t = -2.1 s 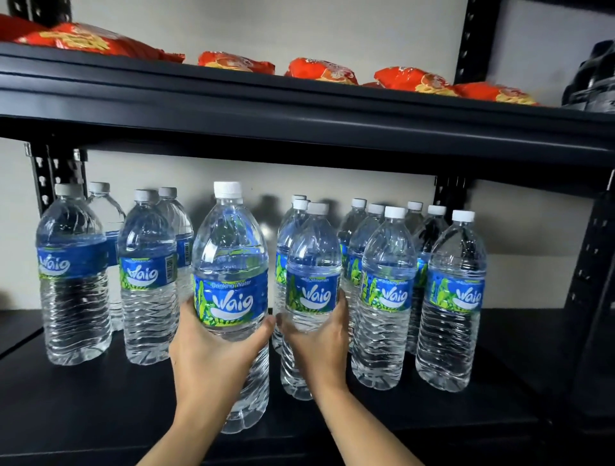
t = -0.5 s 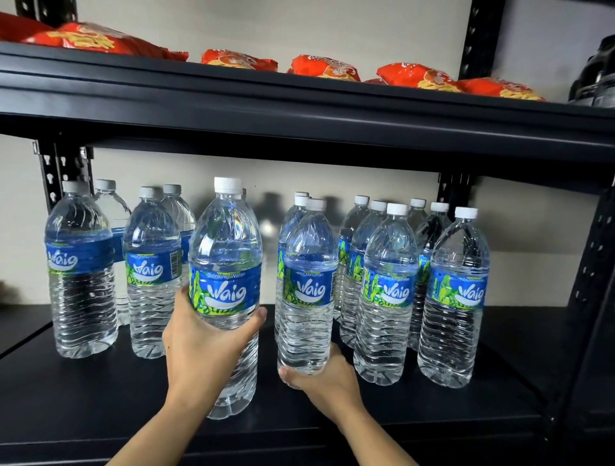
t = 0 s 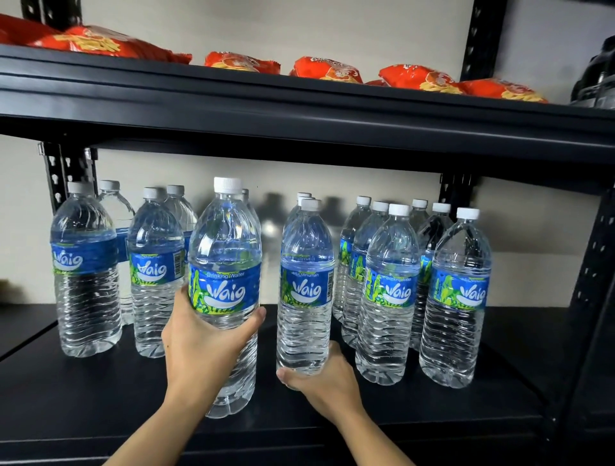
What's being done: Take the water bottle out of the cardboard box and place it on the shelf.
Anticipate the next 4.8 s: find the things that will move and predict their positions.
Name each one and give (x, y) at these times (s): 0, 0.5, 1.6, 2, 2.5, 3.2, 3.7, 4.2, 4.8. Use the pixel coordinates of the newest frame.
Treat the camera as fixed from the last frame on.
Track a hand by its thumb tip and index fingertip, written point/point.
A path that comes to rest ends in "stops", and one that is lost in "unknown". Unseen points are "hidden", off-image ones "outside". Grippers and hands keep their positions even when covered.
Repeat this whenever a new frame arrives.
clear water bottle with blue label: (226, 298) (230, 299) (235, 291) (237, 287) (235, 287) (233, 285) (227, 286) stops
left hand: (266, 310)/(214, 286) (262, 312)/(214, 285) (253, 372)/(216, 341) (252, 365)/(217, 341) (251, 367)/(221, 345) (253, 364)/(216, 339) (223, 357)/(204, 351) outside outside
right hand: (278, 372)/(312, 352) (292, 389)/(314, 349) (290, 389)/(313, 349) (290, 389)/(312, 351) (290, 389)/(308, 357) (289, 388)/(306, 358) (317, 396)/(331, 371) outside unknown

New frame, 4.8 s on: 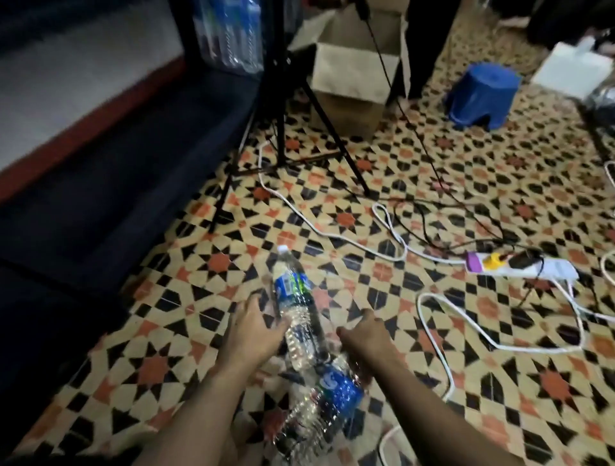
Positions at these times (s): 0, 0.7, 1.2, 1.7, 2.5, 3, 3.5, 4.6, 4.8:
clear water bottle with blue label: (297, 309) (298, 301) (280, 337) (272, 355) (269, 360) (233, 287) hidden hidden hidden
clear water bottle with blue label: (322, 408) (322, 402) (340, 377) (343, 379) (341, 379) (316, 301) hidden hidden hidden
left hand: (291, 313)/(255, 291) (319, 337)/(280, 332) (279, 396)/(250, 349) (290, 383)/(253, 354) (290, 367)/(260, 357) (265, 287)/(204, 276) unknown
right hand: (336, 330)/(365, 317) (317, 371)/(375, 370) (322, 365)/(368, 344) (321, 382)/(361, 374) (324, 378)/(357, 375) (284, 298)/(328, 271) unknown

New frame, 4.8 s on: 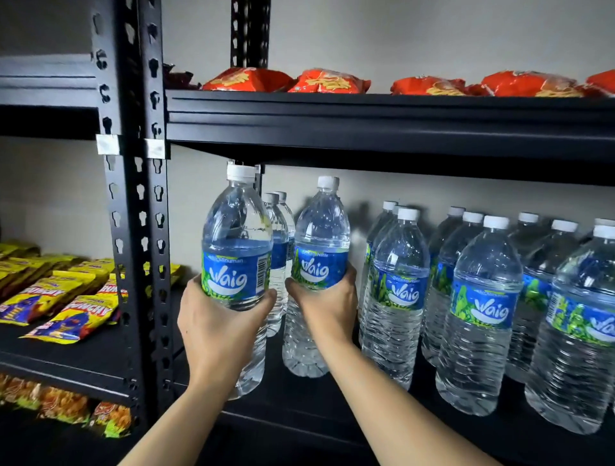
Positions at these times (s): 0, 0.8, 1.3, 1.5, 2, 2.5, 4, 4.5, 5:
clear water bottle with blue label: (317, 277) (312, 294) stops
left hand: (272, 289)/(221, 283) (275, 286)/(223, 280) (277, 285)/(225, 281) (276, 285)/(225, 278) (272, 287)/(221, 281) (275, 290)/(226, 283) (273, 345)/(235, 316) (269, 341)/(240, 321) (269, 350)/(238, 319)
right hand: (287, 280)/(333, 263) (280, 307)/(330, 282) (280, 307)/(333, 282) (282, 309)/(334, 284) (284, 311)/(332, 284) (282, 321)/(336, 280) (289, 380)/(318, 352) (287, 380)/(316, 351) (288, 375)/(318, 346)

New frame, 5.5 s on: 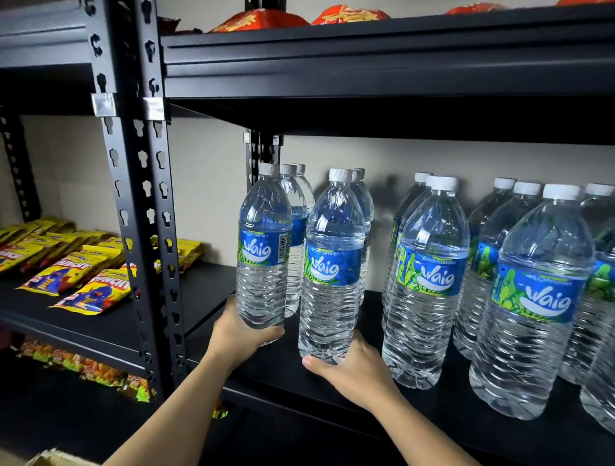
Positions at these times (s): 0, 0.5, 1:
left hand: (284, 331)/(257, 300) (284, 333)/(256, 301) (256, 305)/(238, 308)

